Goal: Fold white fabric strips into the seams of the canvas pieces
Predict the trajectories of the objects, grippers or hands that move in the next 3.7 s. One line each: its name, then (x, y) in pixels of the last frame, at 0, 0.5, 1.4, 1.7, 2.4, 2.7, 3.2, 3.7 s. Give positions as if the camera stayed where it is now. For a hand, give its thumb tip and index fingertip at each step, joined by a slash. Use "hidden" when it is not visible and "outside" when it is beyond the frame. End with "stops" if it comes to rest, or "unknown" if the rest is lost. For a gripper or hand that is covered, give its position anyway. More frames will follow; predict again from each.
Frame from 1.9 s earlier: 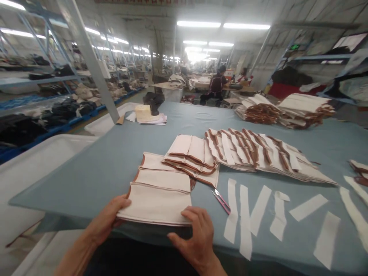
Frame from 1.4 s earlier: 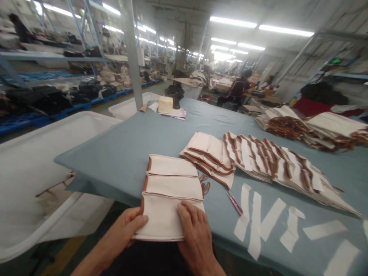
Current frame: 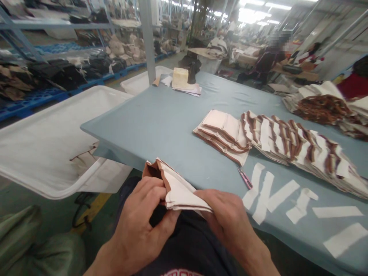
cream canvas pouch with brown lining: (173, 190) (170, 215) (169, 201) (163, 203) (164, 205) (164, 203) (169, 207) (170, 211)
left hand: (172, 202)/(174, 204) (167, 222)/(170, 226) (174, 204)/(171, 215) (164, 204)/(168, 214) (166, 204)/(165, 218) (166, 202)/(166, 216) (168, 207)/(165, 219) (167, 207)/(165, 224)
right hand: (196, 204)/(189, 206) (181, 223)/(182, 222) (175, 202)/(178, 213) (172, 204)/(175, 213) (171, 211)/(175, 216) (168, 209)/(174, 216) (168, 222)/(180, 230) (169, 223)/(180, 232)

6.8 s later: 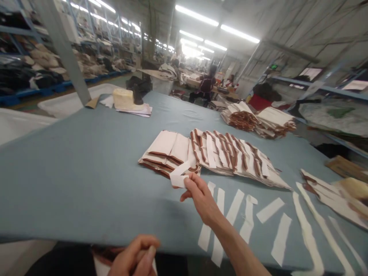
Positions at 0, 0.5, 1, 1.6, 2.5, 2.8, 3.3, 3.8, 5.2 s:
white fabric strip: (180, 172) outside outside hidden outside outside outside outside outside
right hand: (185, 177)/(180, 184) (166, 250)/(160, 262) outside outside outside outside outside outside outside

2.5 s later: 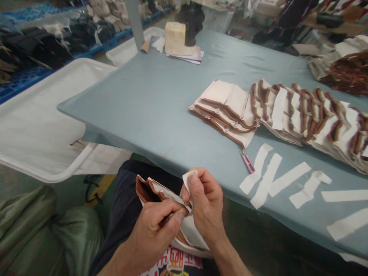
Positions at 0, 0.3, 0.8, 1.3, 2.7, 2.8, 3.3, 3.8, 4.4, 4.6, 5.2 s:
cream canvas pouch with brown lining: (173, 215) (176, 213) (171, 211) (167, 213) (155, 202) stops
white fabric strip: (189, 182) (185, 182) (184, 186) (184, 192) (164, 199) (164, 200) (164, 198) (164, 198) (164, 199) (164, 199) (160, 199)
left hand: (179, 210)/(182, 228) (180, 207)/(183, 222) (168, 197)/(170, 196) (168, 206)/(162, 216) (156, 189)/(141, 211) (156, 189)/(141, 211) (156, 189)/(143, 209) (155, 188)/(143, 209) (151, 191)/(142, 212) (156, 197)/(158, 204) (153, 199)/(156, 206)
right hand: (191, 173)/(184, 185) (186, 175)/(181, 184) (184, 178)/(178, 178) (187, 182)/(180, 185) (163, 190)/(156, 191) (163, 190)/(156, 191) (164, 190)/(157, 190) (164, 191)/(157, 188) (163, 190)/(158, 188) (162, 191)/(158, 188) (163, 194)/(156, 189)

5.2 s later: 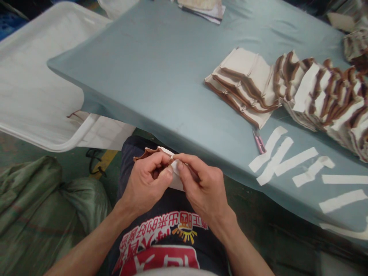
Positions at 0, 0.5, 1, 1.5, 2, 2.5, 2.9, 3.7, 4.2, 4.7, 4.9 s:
cream canvas pouch with brown lining: (171, 172) (171, 172) (171, 176) (172, 175) (178, 182) (179, 183) (181, 179) (185, 180) (180, 183) (185, 186) (187, 188)
white fabric strip: (177, 169) (175, 171) (179, 172) (192, 192) (198, 195) (206, 196) (208, 199) (207, 223) (200, 217) (204, 214) (206, 210)
left hand: (170, 168)/(172, 175) (168, 172)/(172, 180) (167, 176)/(171, 185) (172, 179)/(171, 190) (175, 176)/(178, 189) (184, 181)/(184, 188) (183, 178)/(186, 189) (185, 188)/(188, 200) (179, 183)/(181, 197) (183, 181)/(187, 194) (185, 178)/(192, 188)
right hand: (181, 165)/(171, 160) (178, 166)/(170, 162) (174, 171)/(171, 161) (171, 178)/(172, 168) (179, 176)/(175, 170) (191, 174)/(174, 169) (192, 173)/(179, 167) (184, 197)/(210, 186) (187, 184)/(203, 186) (191, 188)/(205, 185) (190, 185)/(205, 181)

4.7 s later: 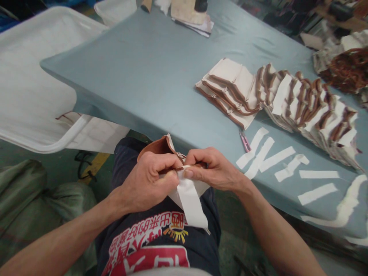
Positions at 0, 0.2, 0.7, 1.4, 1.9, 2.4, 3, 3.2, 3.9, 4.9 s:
cream canvas pouch with brown lining: (175, 178) (177, 179) (183, 178) (184, 176) (184, 178) (182, 177) (182, 178) (183, 178) (183, 180) (186, 179)
white fabric strip: (191, 202) (193, 199) (200, 194) (200, 192) (203, 189) (196, 185) (197, 186) (197, 186) (197, 191) (199, 198)
left hand: (173, 173)/(177, 185) (176, 170)/(182, 181) (176, 169)/(182, 170) (181, 166)/(186, 166) (181, 168)/(181, 172) (185, 169)/(182, 175) (179, 171)/(186, 175) (177, 174)/(188, 174) (181, 172)/(186, 178) (183, 181)/(177, 192)
right hand: (179, 177)/(193, 177) (179, 175)/(194, 174) (184, 170)/(193, 174) (189, 167)/(193, 170) (187, 170)/(195, 170) (182, 172)/(191, 174) (187, 175)/(195, 176) (194, 167)/(194, 178) (193, 174)/(194, 182) (198, 181)/(194, 189)

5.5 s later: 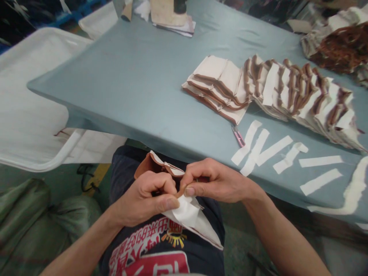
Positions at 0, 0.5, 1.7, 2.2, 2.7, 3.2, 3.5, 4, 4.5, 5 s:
cream canvas pouch with brown lining: (177, 201) (182, 199) (176, 198) (178, 210) (160, 187) (179, 195) (174, 192) (184, 193) (181, 195) (177, 192)
white fabric strip: (185, 212) (191, 213) (186, 215) (211, 252) (132, 184) (140, 166) (141, 163) (164, 168) (162, 180) (161, 186)
left hand: (183, 199)/(162, 207) (177, 198)/(163, 207) (172, 197)/(156, 216) (188, 254)/(176, 273) unknown
right hand: (183, 196)/(182, 197) (174, 192)/(189, 201) (182, 201)/(188, 200) (198, 190)/(189, 198) (183, 160)/(185, 169) (201, 136)/(216, 152) (198, 142)/(212, 156) (221, 155)/(224, 166) (222, 157)/(225, 169) (208, 161)/(213, 171)

